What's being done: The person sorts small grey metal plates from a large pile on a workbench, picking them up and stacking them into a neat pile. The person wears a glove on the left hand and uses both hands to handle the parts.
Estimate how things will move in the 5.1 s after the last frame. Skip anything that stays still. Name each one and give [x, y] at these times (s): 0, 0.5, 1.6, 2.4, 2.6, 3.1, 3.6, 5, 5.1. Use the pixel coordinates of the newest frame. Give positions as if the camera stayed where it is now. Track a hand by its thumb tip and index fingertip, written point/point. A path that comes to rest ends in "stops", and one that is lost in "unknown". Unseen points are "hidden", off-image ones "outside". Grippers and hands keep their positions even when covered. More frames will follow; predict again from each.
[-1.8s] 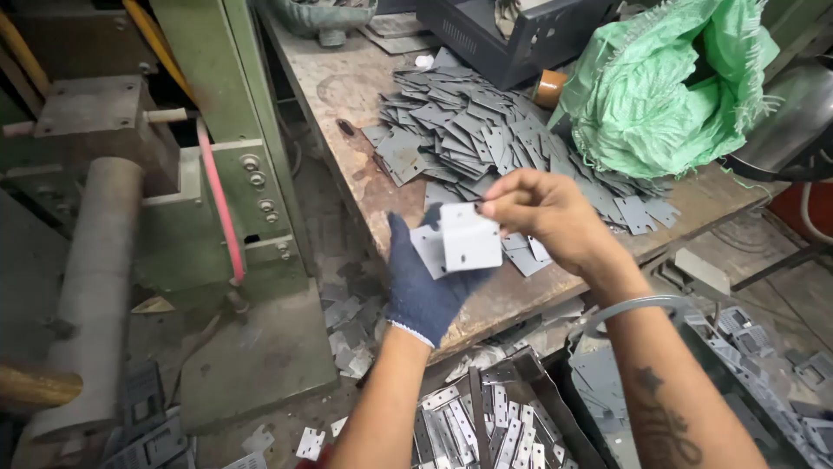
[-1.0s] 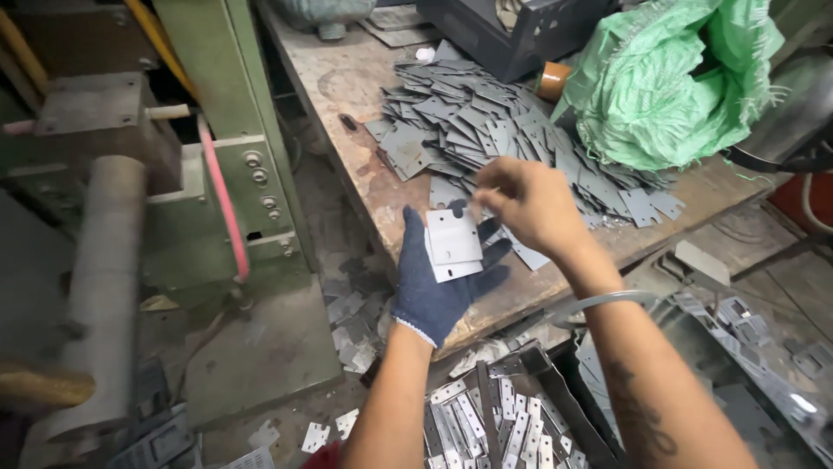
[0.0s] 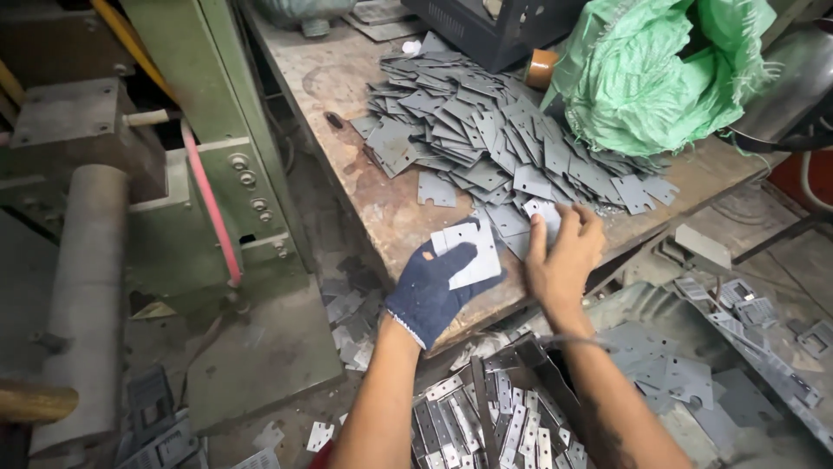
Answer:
stack of grey metal plates: [466, 254] [311, 272] [441, 244] [438, 244] [441, 243] [444, 243] [449, 246] [449, 246] [441, 245]
grey metal plate: [544, 219] [507, 238] hidden hidden hidden hidden hidden hidden hidden
grey metal plate: hidden hidden hidden [498, 225] [447, 243] hidden hidden hidden hidden
grey metal plate: hidden hidden hidden hidden hidden [518, 240] [483, 225] hidden hidden
left hand: [465, 252]/[479, 234] [333, 269]/[317, 254] [429, 218]/[433, 201] [401, 218]/[435, 198] [456, 237]/[454, 204] [427, 216]/[440, 202] [439, 223]/[453, 209] [460, 240]/[459, 206] [441, 229]/[436, 199]
right hand: [537, 219]/[560, 206] [525, 225]/[520, 230] [557, 233]/[562, 227] [517, 226]/[519, 227] [459, 239]/[465, 237] [506, 260]/[539, 237] [509, 228]/[510, 218] [476, 241]/[476, 232] [504, 230]/[510, 218]

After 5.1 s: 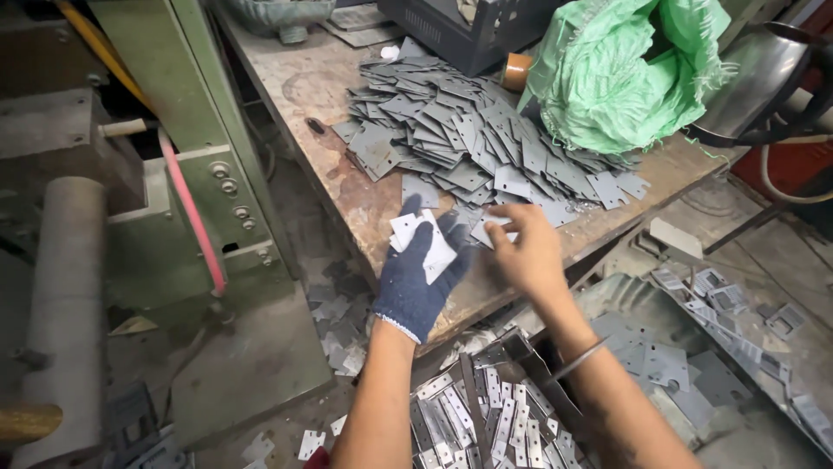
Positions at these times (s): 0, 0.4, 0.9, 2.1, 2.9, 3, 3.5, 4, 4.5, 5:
stack of grey metal plates: [426, 244] [422, 251] [423, 237] [446, 247] [432, 242] [432, 242] [431, 241] [425, 244] stops
grey metal plate: [489, 231] [489, 231] [436, 240] hidden hidden hidden hidden hidden hidden hidden
grey metal plate: hidden hidden hidden hidden hidden [543, 204] [540, 190] [505, 236] [496, 222] hidden
left hand: [424, 228]/[418, 199] [388, 217]/[412, 214] [415, 260]/[429, 267] [420, 209]/[441, 210] [435, 218]/[431, 206] [433, 217]/[429, 209] [423, 212]/[428, 202] [384, 209]/[421, 199] [381, 207]/[427, 200] [388, 210]/[435, 216]
right hand: [486, 226]/[492, 214] [484, 250]/[505, 219] [443, 260]/[444, 260] [566, 224]/[570, 207] [520, 202]/[567, 173] [521, 211]/[570, 178] [531, 227]/[523, 218] [512, 235]/[513, 223] [500, 211]/[501, 190] [423, 239]/[429, 207]

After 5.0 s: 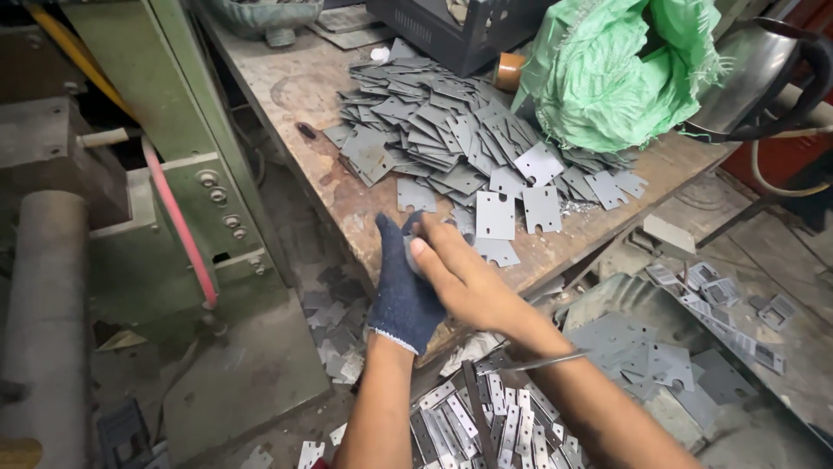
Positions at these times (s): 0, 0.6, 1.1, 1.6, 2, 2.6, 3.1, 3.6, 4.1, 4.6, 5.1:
stack of grey metal plates: [415, 253] [432, 265] [428, 260] [432, 259] [424, 262] [428, 260] [405, 256] [407, 258] stops
grey metal plate: [495, 215] [495, 215] [490, 217] [451, 222] hidden hidden hidden hidden hidden hidden hidden
grey metal plate: hidden hidden hidden hidden [480, 242] [472, 218] [405, 253] hidden hidden hidden hidden
left hand: [382, 222]/[430, 227] [387, 219]/[449, 214] [401, 220]/[421, 215] [388, 222]/[427, 215] [385, 225]/[414, 220] [387, 223]/[431, 216] [379, 223]/[394, 212] [380, 226]/[395, 216] [382, 225]/[400, 215] [375, 223]/[402, 219] [368, 225]/[400, 222]
right hand: [419, 251]/[424, 217] [440, 318]/[416, 216] [474, 236]/[523, 203] [446, 242]/[481, 200] [476, 270]/[508, 240] [488, 219]/[486, 217] [460, 238]/[483, 213] [478, 269]/[496, 214] [479, 211]/[528, 161] [475, 227]/[467, 202] [489, 276]/[470, 227]

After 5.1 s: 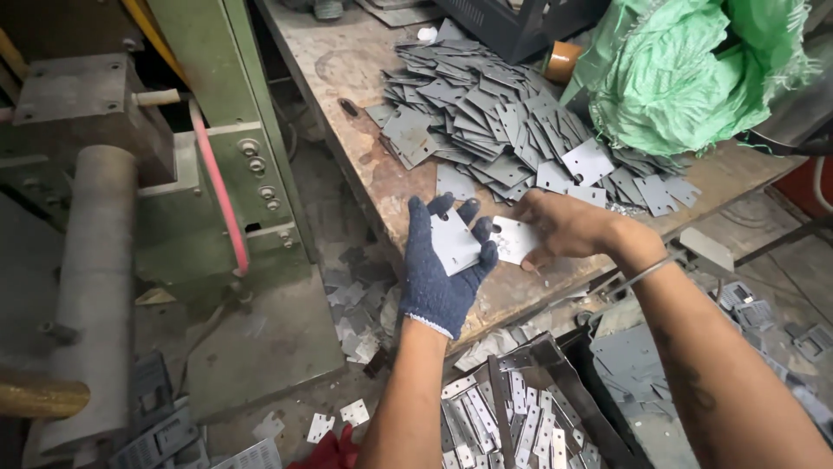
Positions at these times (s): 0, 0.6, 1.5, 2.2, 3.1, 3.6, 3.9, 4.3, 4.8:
stack of grey metal plates: [454, 242] [459, 242] [460, 236] [458, 233] [464, 240] [474, 260] [466, 245] [473, 241] [471, 238]
grey metal plate: [515, 240] [530, 221] hidden hidden hidden hidden hidden hidden hidden
grey metal plate: [587, 198] [590, 193] [592, 188] [458, 228] hidden hidden hidden hidden hidden
grey metal plate: hidden hidden hidden [562, 177] [566, 195] [506, 224] [466, 244] hidden hidden
grey metal plate: hidden hidden hidden hidden hidden [561, 177] [561, 177] [563, 177] [500, 226]
left hand: [413, 203]/[446, 203] [425, 204]/[450, 194] [449, 208]/[456, 201] [423, 202]/[447, 197] [439, 205]/[455, 192] [460, 209]/[495, 202] [424, 199]/[469, 199] [458, 220]/[470, 201] [483, 225]/[489, 202]
right hand: [529, 269]/[514, 217] [538, 228]/[540, 204] [577, 215]/[619, 193] [567, 187]/[604, 148] [584, 198]/[597, 174] [478, 220]/[460, 195] [534, 180]/[557, 140] [545, 185]/[556, 161] [515, 211]/[512, 210]

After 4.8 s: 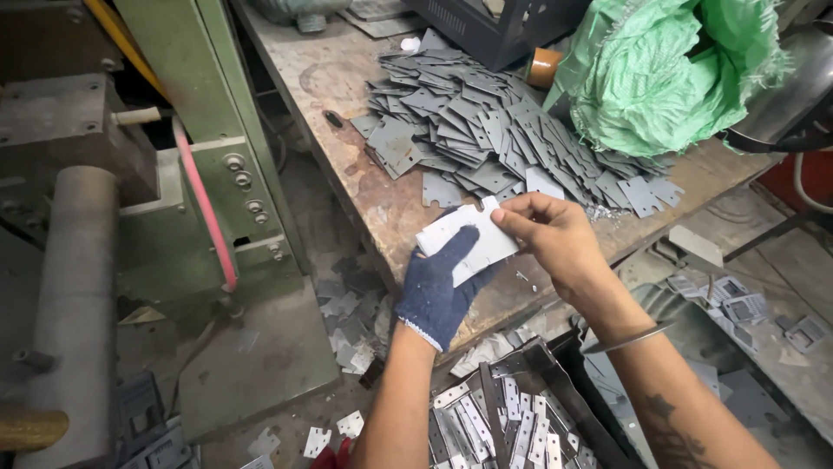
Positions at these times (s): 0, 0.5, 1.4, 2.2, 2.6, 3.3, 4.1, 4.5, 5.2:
grey metal plate: [483, 232] [470, 187] hidden hidden hidden hidden hidden hidden hidden
grey metal plate: hidden hidden [550, 185] [491, 200] [493, 205] [451, 242] hidden hidden hidden
grey metal plate: hidden hidden hidden hidden hidden hidden [529, 199] [504, 218] [457, 255]
left hand: [467, 232]/[472, 208] [469, 232]/[476, 212] [440, 218]/[446, 210] [425, 207]/[457, 205] [409, 204]/[448, 199] [413, 211]/[443, 201] [432, 209]/[455, 210] [416, 212]/[447, 211] [422, 212]/[456, 206]
right hand: [499, 216]/[496, 216] [498, 164]/[499, 169] [537, 201]/[556, 151] [522, 207]/[503, 206] [521, 208]/[498, 204] [489, 231]/[473, 213] [521, 195]/[540, 181] [548, 199]/[550, 194] [443, 200]/[458, 196]

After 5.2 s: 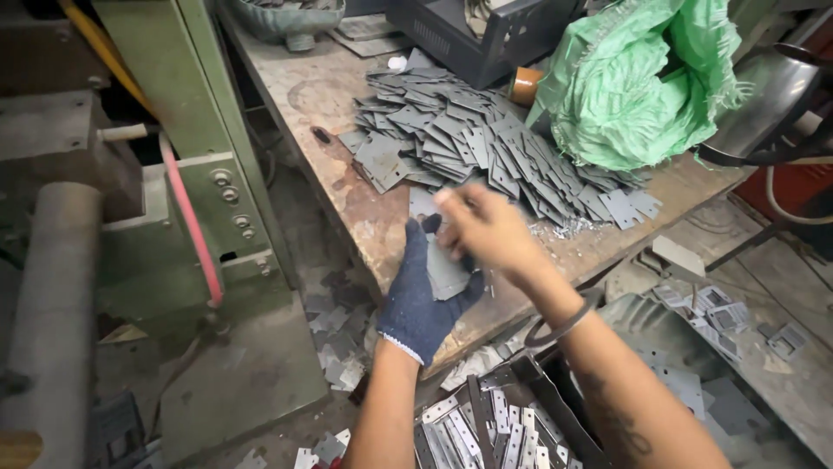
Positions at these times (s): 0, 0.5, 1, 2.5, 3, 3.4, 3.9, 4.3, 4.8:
grey metal plate: hidden hidden hidden hidden hidden [479, 203] [437, 260] [439, 262] hidden
left hand: [412, 224]/[444, 217] [417, 221]/[442, 219] [417, 224]/[440, 221] [405, 222]/[437, 217] [408, 222]/[441, 215] [410, 217]/[442, 211] [392, 223]/[429, 218] [377, 229]/[432, 215] [396, 222]/[429, 215]
right hand: [432, 212]/[446, 208] [483, 216]/[489, 183] [483, 214]/[474, 187] [501, 207]/[494, 198] [484, 205]/[492, 198] [511, 209]/[509, 208] [457, 272]/[458, 282] [490, 223]/[491, 204] [511, 203]/[522, 198]

